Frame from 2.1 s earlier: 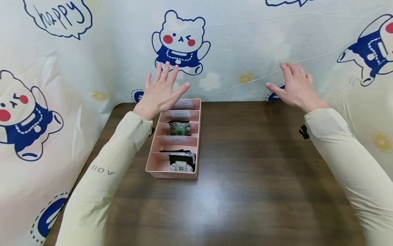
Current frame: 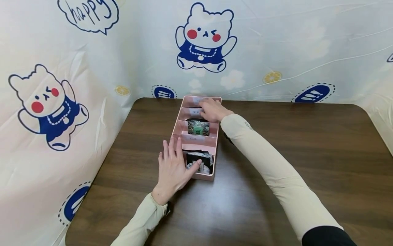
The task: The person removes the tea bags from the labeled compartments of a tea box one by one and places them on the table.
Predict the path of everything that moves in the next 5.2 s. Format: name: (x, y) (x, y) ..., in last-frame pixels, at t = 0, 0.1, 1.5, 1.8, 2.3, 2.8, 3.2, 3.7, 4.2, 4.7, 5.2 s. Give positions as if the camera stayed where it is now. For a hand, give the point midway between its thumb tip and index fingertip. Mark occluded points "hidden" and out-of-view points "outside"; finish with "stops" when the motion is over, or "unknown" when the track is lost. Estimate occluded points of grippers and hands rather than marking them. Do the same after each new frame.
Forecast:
dark tea bag with pale yellow label: hidden hidden hidden (203, 106) (203, 103) (204, 103) (207, 100) (214, 100) (234, 103) (250, 103) (253, 108)
right hand: (193, 110) (193, 109) (199, 109) (200, 108) (204, 105) (207, 102) (208, 101) (213, 98) (224, 97) (234, 99) (240, 105)

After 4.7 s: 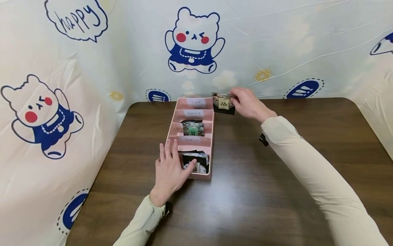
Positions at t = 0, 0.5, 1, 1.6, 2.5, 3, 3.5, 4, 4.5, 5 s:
dark tea bag with pale yellow label: (223, 103) (233, 106) (227, 115) (226, 115) (224, 118) stops
right hand: (225, 99) (232, 105) (229, 109) (228, 109) (228, 111) (229, 112) (226, 110) (211, 104) (199, 111) (195, 112)

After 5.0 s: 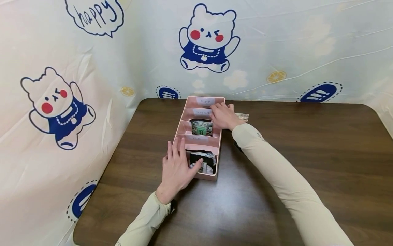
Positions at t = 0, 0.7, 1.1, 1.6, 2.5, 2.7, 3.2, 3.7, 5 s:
dark tea bag with pale yellow label: hidden hidden (208, 107) (209, 107) (211, 104) (211, 104) (213, 102) (219, 100) (258, 107)
right hand: (205, 111) (206, 111) (206, 110) (208, 109) (210, 104) (211, 103) (213, 99) (220, 96) (255, 97)

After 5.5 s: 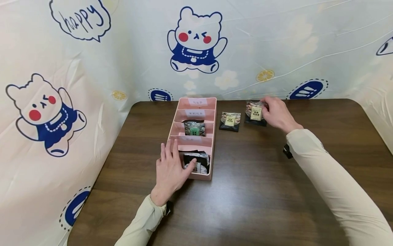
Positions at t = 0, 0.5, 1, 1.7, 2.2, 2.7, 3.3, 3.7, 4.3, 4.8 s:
dark tea bag with pale yellow label: (256, 113) (255, 119) (253, 121) (252, 123) stops
right hand: (256, 104) (257, 110) (257, 113) (257, 114) (253, 111) (227, 107) (198, 118) (193, 124) (192, 127) (192, 127)

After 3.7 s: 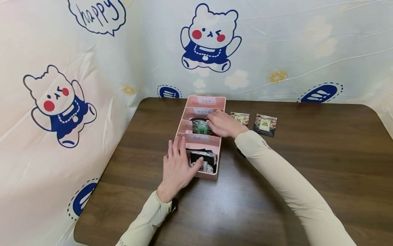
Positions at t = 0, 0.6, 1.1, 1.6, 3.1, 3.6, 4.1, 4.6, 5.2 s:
black tea bag with orange label: (199, 120) (199, 120) (199, 120) (201, 119) (210, 114) (217, 106) (226, 103) (252, 104) (277, 111)
right hand: (202, 122) (200, 126) (200, 126) (200, 123) (211, 110) (219, 102) (229, 100) (254, 99) (280, 102)

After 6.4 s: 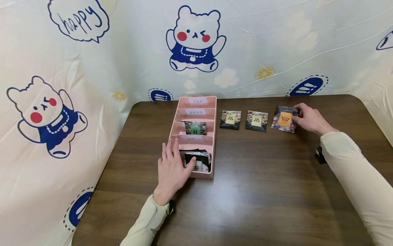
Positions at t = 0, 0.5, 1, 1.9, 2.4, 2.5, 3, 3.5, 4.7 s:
right hand: (288, 112) (287, 115) (286, 118) (282, 114) (256, 110) (250, 110) (213, 118) (200, 124) (196, 128)

